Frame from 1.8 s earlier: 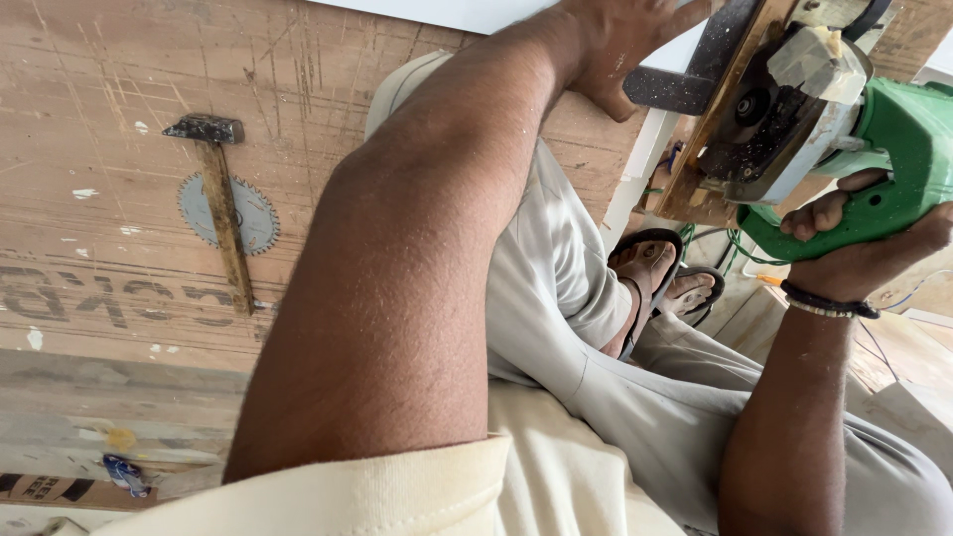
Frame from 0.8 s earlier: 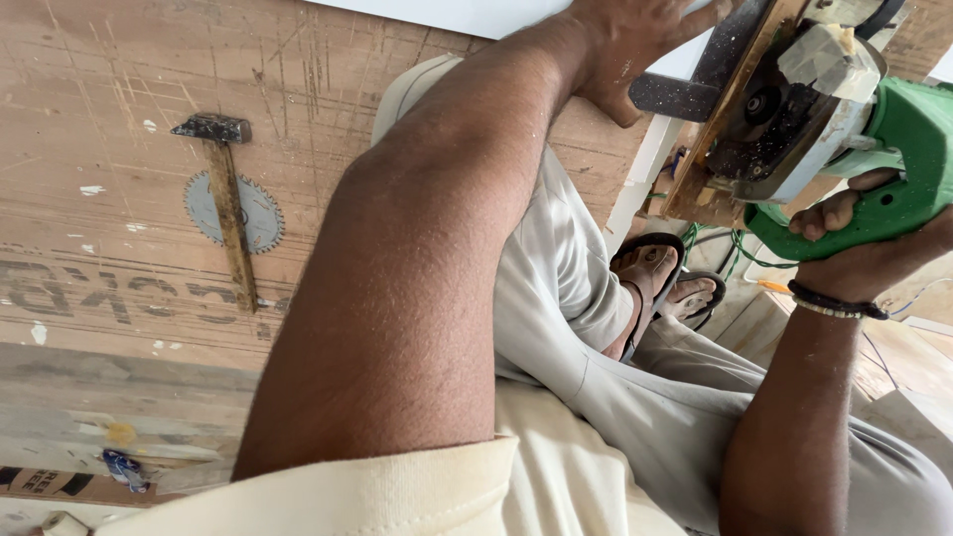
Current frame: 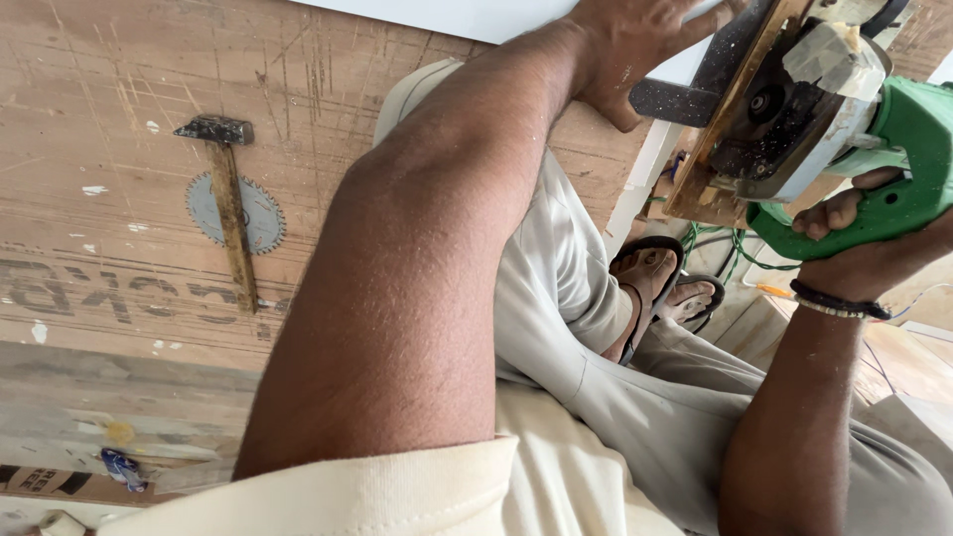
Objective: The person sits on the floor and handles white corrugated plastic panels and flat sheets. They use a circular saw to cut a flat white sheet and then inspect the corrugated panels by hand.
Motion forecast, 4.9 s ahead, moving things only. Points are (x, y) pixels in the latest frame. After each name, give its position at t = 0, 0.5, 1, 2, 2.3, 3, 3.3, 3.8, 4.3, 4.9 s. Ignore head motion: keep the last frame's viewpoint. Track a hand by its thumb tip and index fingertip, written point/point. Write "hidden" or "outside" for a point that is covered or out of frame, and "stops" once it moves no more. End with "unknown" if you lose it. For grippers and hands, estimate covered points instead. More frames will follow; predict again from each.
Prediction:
green circular saw: (826, 122) (828, 116) (832, 111) (837, 103) (838, 99) (842, 92) (843, 89) (851, 81) stops
left hand: (627, 112)/(735, 4) (620, 113)/(736, 1) (617, 120)/outside (622, 120)/(739, 1) (623, 118)/outside (616, 121)/outside (617, 126)/outside stops
right hand: outside/(858, 211) outside/(862, 203) outside/(869, 196) outside/(878, 187) outside/(878, 183) outside/(883, 170) outside/(885, 171) outside/(897, 160) outside/(887, 163) outside/(883, 162)

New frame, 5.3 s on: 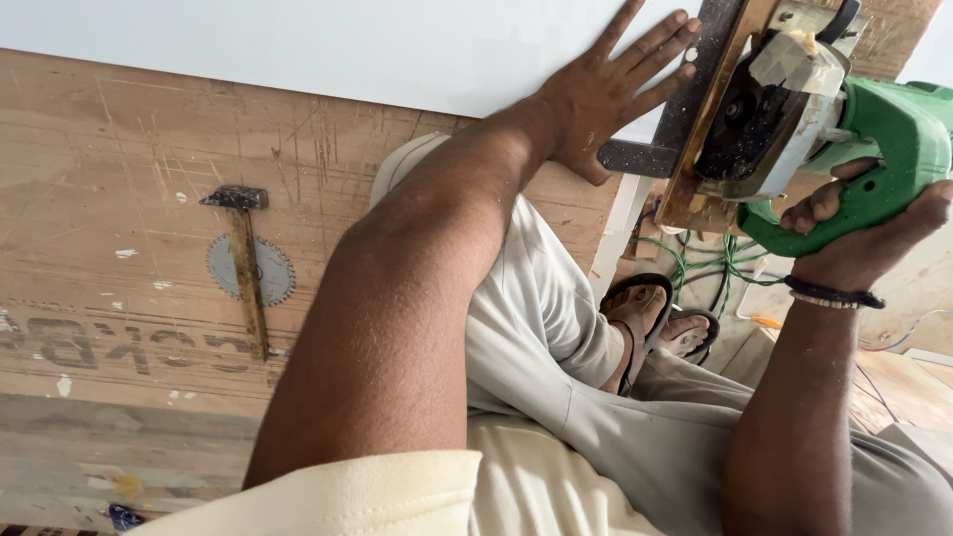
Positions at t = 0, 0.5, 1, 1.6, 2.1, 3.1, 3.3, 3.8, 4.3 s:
green circular saw: (806, 131) (807, 127) (809, 122) (811, 115) (812, 111) (818, 100) (819, 97) (823, 87) (826, 81)
right hand: (952, 224)/(840, 199) outside/(842, 196) outside/(846, 192) outside/(848, 186) outside/(850, 180) outside/(861, 164) outside/(865, 157) outside/(874, 148) outside/(875, 139)

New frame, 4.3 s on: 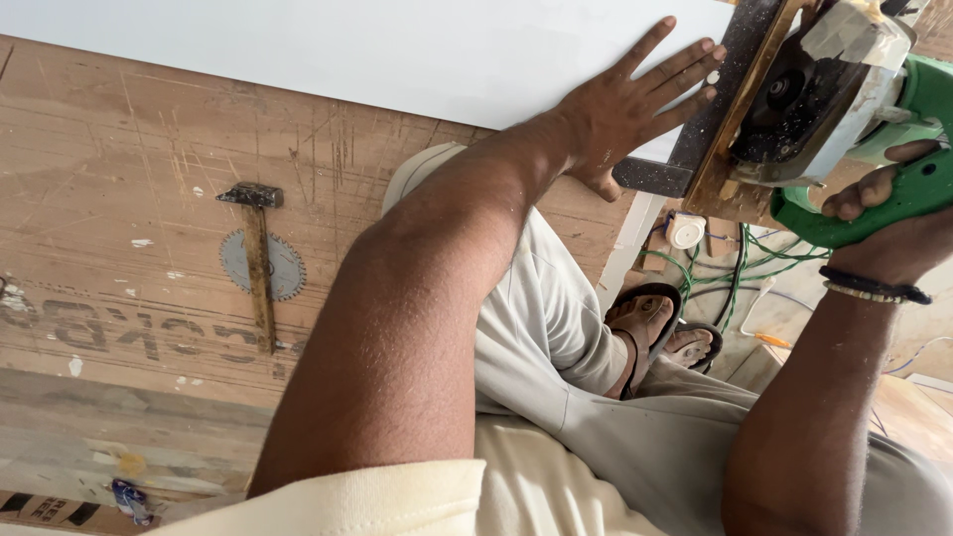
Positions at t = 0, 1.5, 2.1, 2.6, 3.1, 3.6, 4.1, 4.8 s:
green circular saw: (849, 109) (859, 87) (864, 69) (871, 82) (838, 242) (802, 294) (814, 310) (815, 309)
black metal try square: (728, 80) (728, 80) (728, 80) (728, 80) (728, 80) (728, 80) (729, 139) (655, 215)
left hand: (607, 198)/(712, 94) (610, 200)/(713, 96) (607, 203)/(712, 92) (614, 199)/(713, 87) (611, 193)/(712, 81) (598, 181)/(699, 76) (617, 190)/(647, 172) (562, 229)/(554, 211)
right hand: outside/(895, 170) outside/(916, 122) outside/(940, 68) outside (939, 312)/(918, 307) (828, 347)/(841, 337) (818, 337)/(816, 312) (759, 227)/(768, 227)

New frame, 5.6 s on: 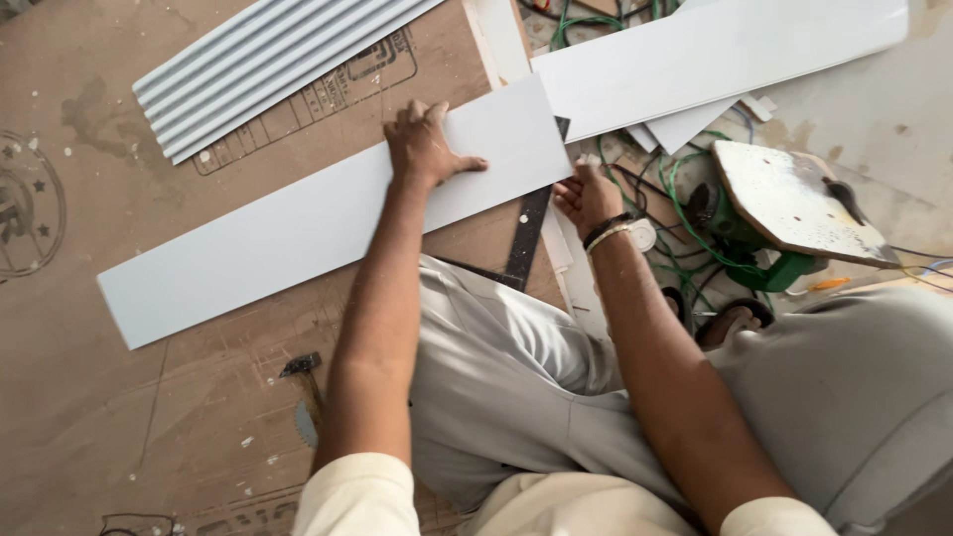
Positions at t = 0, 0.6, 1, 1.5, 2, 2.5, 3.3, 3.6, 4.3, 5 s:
long white corrugated panel with a flat back: (350, 213) (353, 277) (335, 290) (324, 290) (274, 313) (286, 328) (292, 338) (298, 336) (309, 332) (323, 323)
left hand: (488, 165)/(440, 107) (477, 247)/(475, 251) (476, 288)/(472, 282) (497, 199)/(423, 147) (412, 231)/(310, 221) (425, 304)/(316, 294) (454, 289)/(357, 284) (460, 279)/(372, 274) (492, 263)/(416, 251) (497, 251)/(423, 241)
right hand: (582, 159)/(571, 169) (621, 139)/(568, 166) (592, 191)/(575, 186) (558, 205)/(562, 164) (573, 202)/(588, 187) (652, 194)/(618, 197) (603, 210)/(609, 206) (615, 179)/(615, 182) (620, 171)/(612, 175) (632, 196)/(625, 186)

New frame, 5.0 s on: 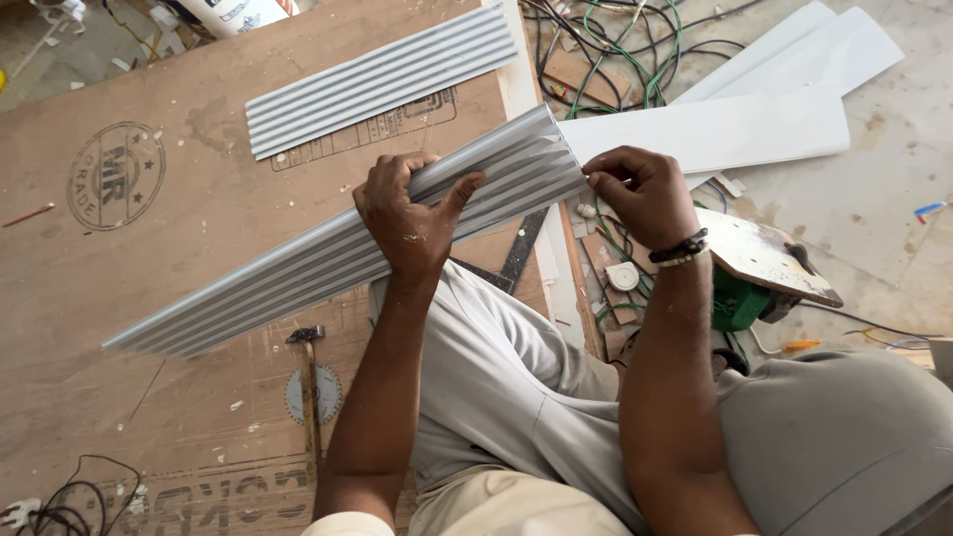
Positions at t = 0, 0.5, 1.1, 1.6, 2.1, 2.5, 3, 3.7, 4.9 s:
long white corrugated panel with a flat back: (343, 253) (333, 259) (333, 271) (340, 255) (343, 255) (351, 253) (349, 253) (346, 255) (341, 253)
left hand: (486, 180)/(434, 167) (485, 187)/(433, 181) (478, 203)/(444, 199) (469, 178)/(426, 173) (468, 180)/(427, 177) (465, 185)/(425, 183) stops
right hand: (596, 175)/(592, 169) (590, 164)/(586, 158) (610, 164)/(600, 164) (585, 173)/(581, 164) (584, 174)/(580, 171) (602, 171)/(595, 171) (570, 172)/(567, 164) (573, 177)/(571, 177) (574, 179)/(574, 175)

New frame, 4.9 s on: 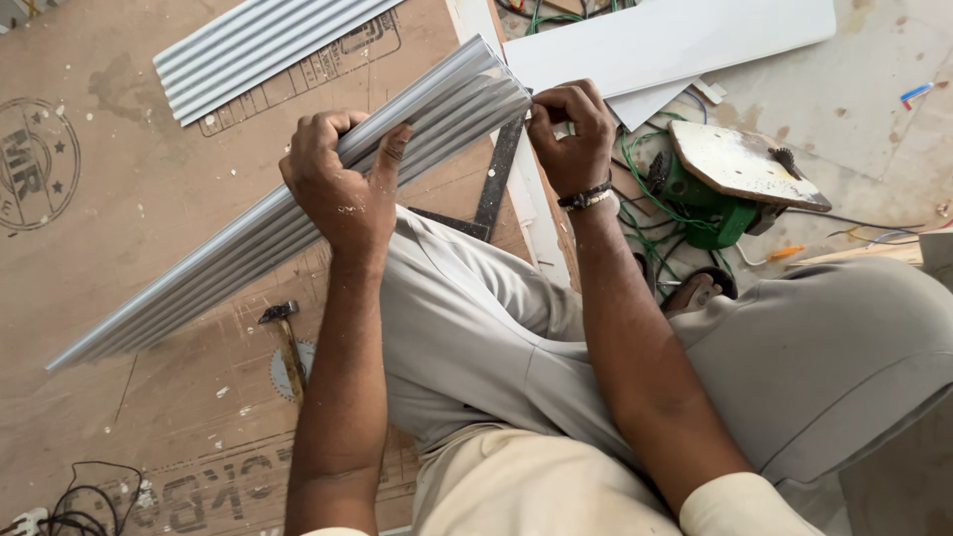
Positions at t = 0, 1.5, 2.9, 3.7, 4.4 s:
long white corrugated panel with a flat back: (287, 225) (278, 235) (367, 277) (360, 252) (302, 167)
black metal try square: (497, 173) (497, 173) (497, 173) (507, 150) (514, 132)
left hand: (412, 128)/(364, 134) (413, 151)/(372, 150) (471, 234)/(412, 173) (307, 296)/(312, 289) (270, 199)/(297, 191)
right hand: (541, 104)/(540, 100) (504, 102)/(506, 78) (528, 155)/(533, 169) (600, 52)/(558, 77) (481, 232)/(473, 204)

